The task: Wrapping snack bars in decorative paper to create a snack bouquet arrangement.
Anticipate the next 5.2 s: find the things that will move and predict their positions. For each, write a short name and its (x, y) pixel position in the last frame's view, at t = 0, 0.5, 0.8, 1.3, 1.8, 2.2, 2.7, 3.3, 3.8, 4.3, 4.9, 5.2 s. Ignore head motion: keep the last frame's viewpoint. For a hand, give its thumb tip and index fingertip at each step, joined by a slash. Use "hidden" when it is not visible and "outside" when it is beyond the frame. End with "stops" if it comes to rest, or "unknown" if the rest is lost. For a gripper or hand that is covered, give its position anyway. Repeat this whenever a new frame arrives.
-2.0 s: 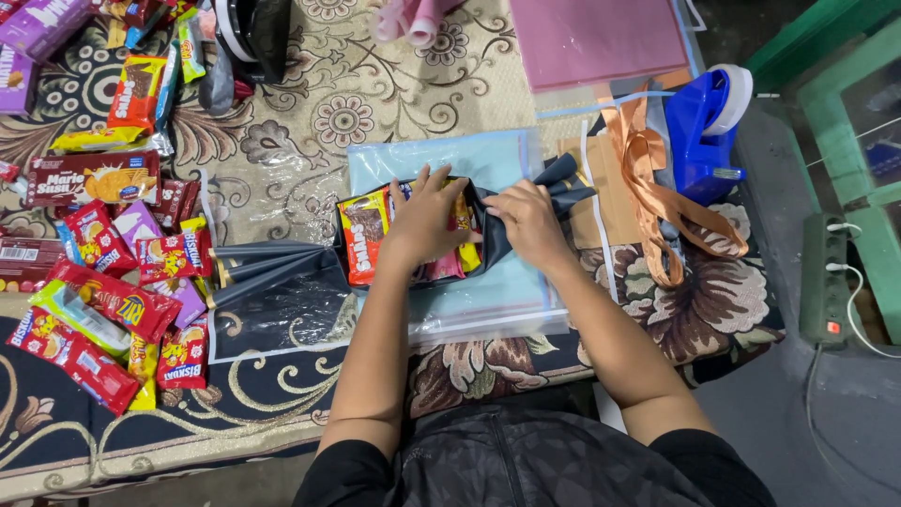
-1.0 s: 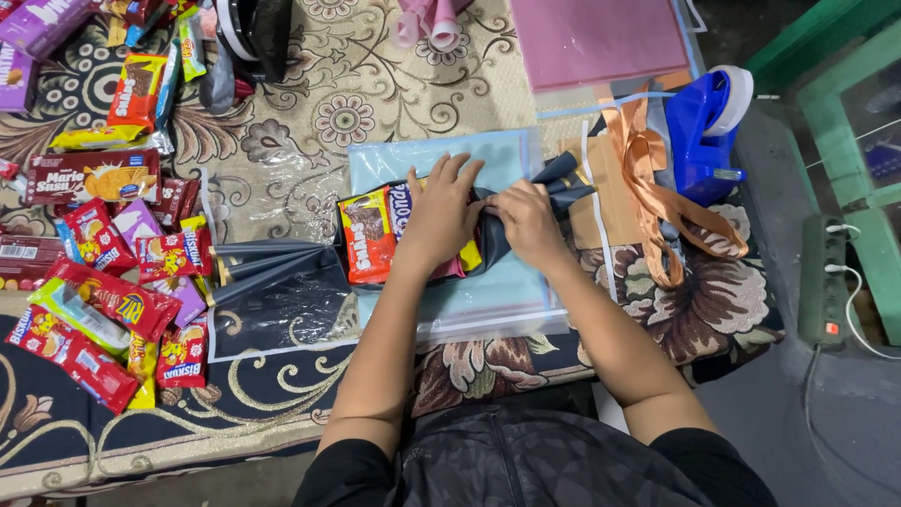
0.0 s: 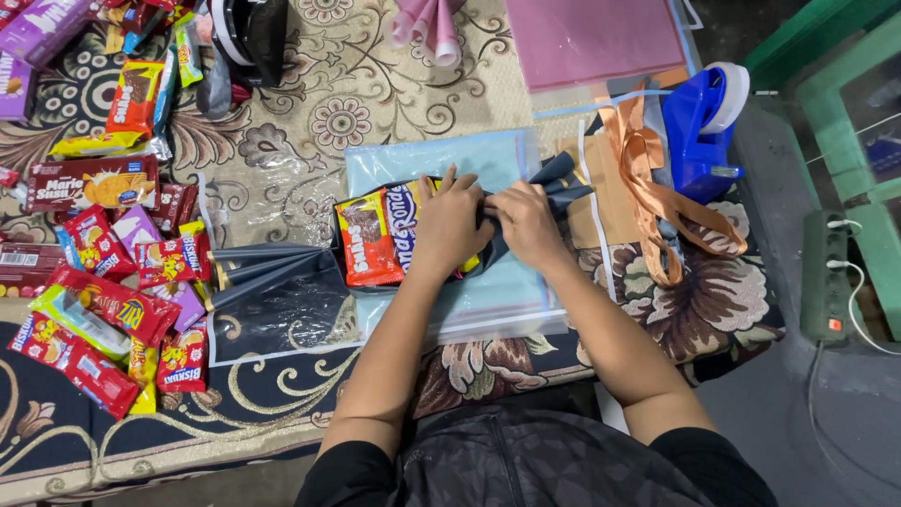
right hand: (494, 204)/(490, 211) (496, 208)/(492, 197) (501, 205)/(496, 186) (548, 178)/(570, 161) (578, 198)/(588, 176) (562, 231)/(566, 186) (602, 186)/(595, 191) (599, 171)/(605, 151) (630, 156)/(641, 148) (534, 246)/(513, 236) (531, 221)/(521, 221) (519, 217)/(506, 222)

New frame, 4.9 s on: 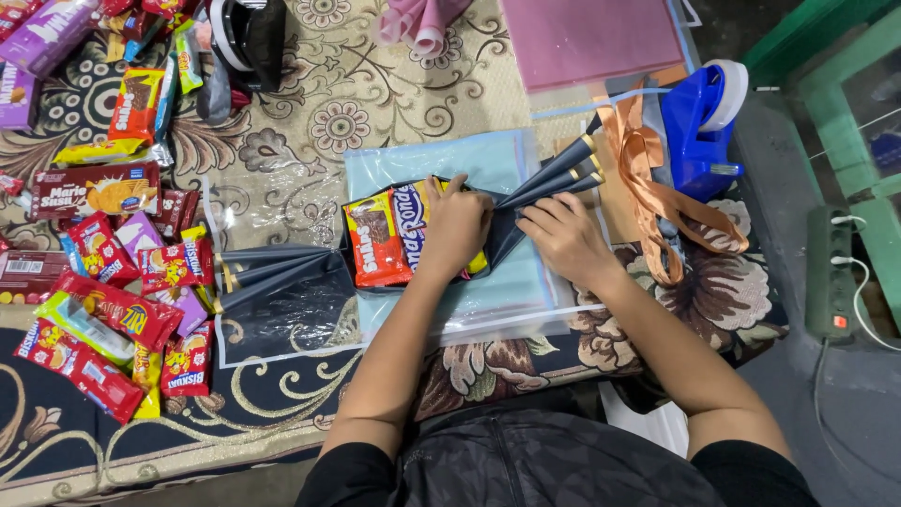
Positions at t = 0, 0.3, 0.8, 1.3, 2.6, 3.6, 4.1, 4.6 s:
right hand: (530, 223)/(520, 223) (517, 219)/(504, 224) (529, 211)/(518, 215) (577, 196)/(595, 156) (600, 218)/(592, 158) (593, 168)/(592, 147) (591, 160)/(588, 136) (555, 236)/(540, 228)

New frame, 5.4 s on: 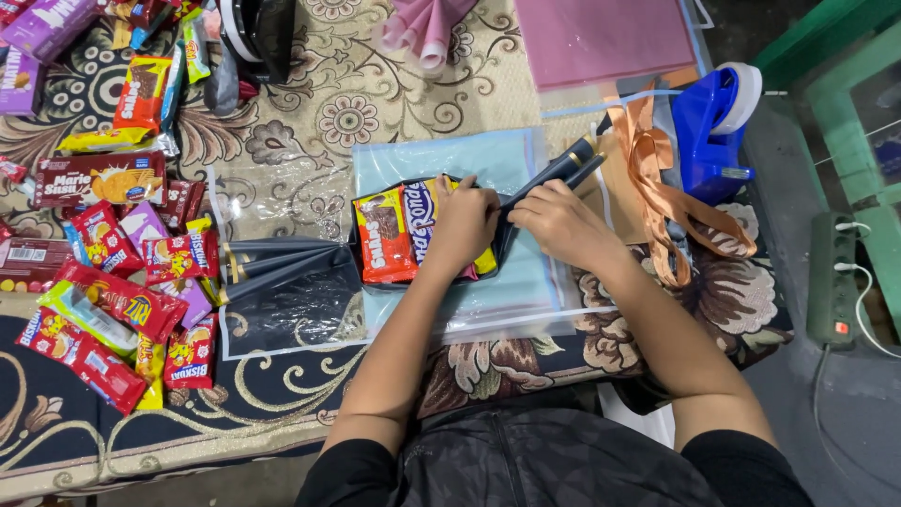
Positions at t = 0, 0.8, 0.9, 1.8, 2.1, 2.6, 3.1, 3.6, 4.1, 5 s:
left hand: (494, 217)/(500, 211) (495, 215)/(501, 210) (495, 215)/(501, 210) (494, 218)/(499, 215) (497, 224)/(497, 211) (496, 224)/(498, 217) (495, 222)/(498, 215) (494, 225)/(499, 218) (493, 223)/(498, 219) (494, 241)/(499, 202)
right hand: (513, 221)/(515, 223) (546, 235)/(525, 213) (544, 218)/(529, 216) (507, 209)/(502, 192) (506, 208)/(503, 205) (507, 220)/(512, 201) (510, 219)/(505, 215) (516, 223)/(510, 226) (512, 221)/(501, 198) (516, 217)/(502, 188)

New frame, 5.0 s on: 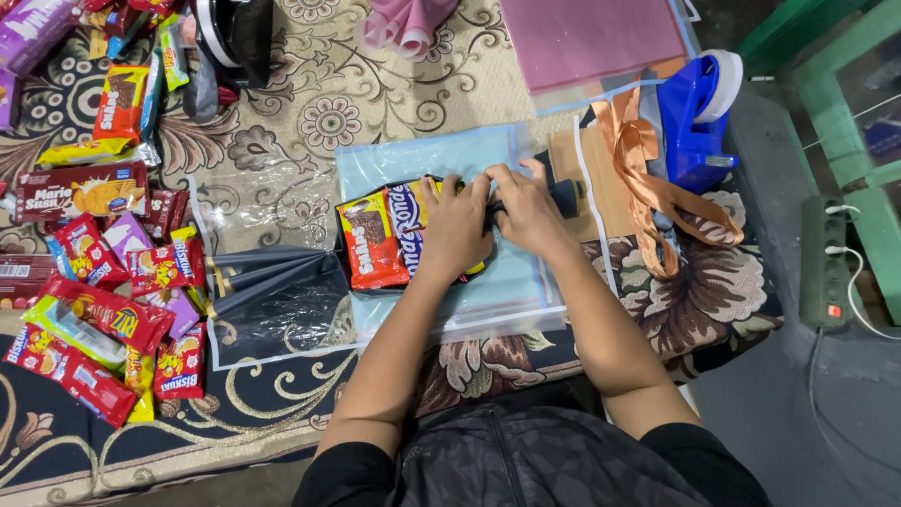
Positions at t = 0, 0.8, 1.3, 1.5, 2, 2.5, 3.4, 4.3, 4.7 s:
left hand: (481, 237)/(484, 198) (481, 226)/(482, 210) stops
right hand: (502, 212)/(487, 184) (502, 221)/(483, 189) (558, 222)/(554, 218) (567, 215)/(558, 218) (556, 231)/(560, 220) (583, 212)/(566, 193) (563, 206)/(558, 201) (557, 204)/(550, 194) (559, 216)/(552, 189)

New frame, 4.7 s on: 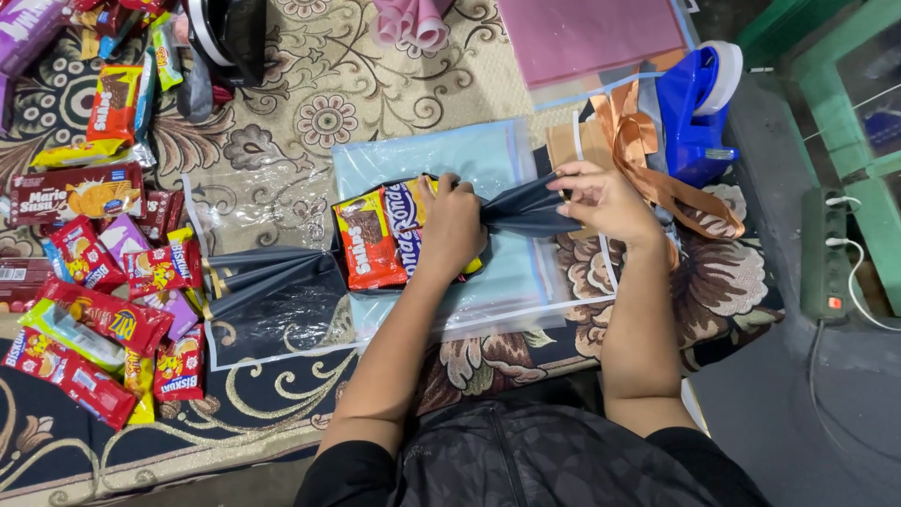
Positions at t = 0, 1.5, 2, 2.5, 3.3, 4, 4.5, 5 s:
left hand: (472, 230)/(477, 210) (478, 223)/(476, 210) (479, 232)/(480, 216) (480, 231)/(479, 215) (492, 262)/(479, 199) (471, 227)/(464, 190) (465, 220)/(475, 187) (468, 220)/(471, 197)
right hand: (560, 211)/(553, 184) (505, 224)/(477, 155) (503, 227)/(477, 158) (497, 224)/(469, 151) (494, 229)/(470, 158) (495, 228)/(478, 191) (482, 227)/(477, 216) (490, 228)/(476, 210)

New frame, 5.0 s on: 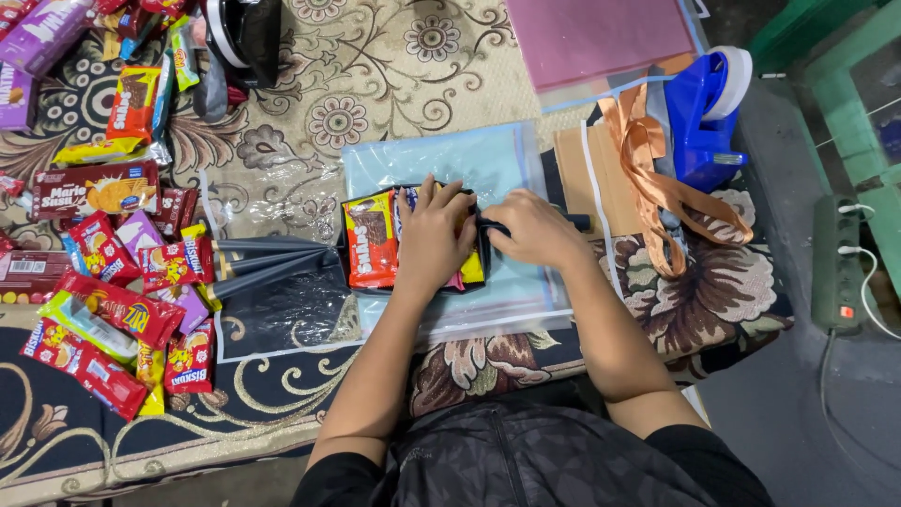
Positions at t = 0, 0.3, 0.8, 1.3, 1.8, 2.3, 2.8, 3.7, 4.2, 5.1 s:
left hand: (472, 221)/(475, 198) (469, 220)/(475, 198) (459, 214)/(470, 197) (490, 241)/(481, 205) (479, 236)/(478, 217) (478, 231)/(480, 219) stops
right hand: (493, 230)/(480, 211) (488, 219)/(502, 237) (485, 221)/(485, 226) (487, 223)/(491, 227) (490, 224)/(483, 214) (499, 244)/(483, 193) (494, 233)/(478, 193) (467, 193)/(454, 175) (465, 183)/(448, 190) (466, 196)/(467, 185)

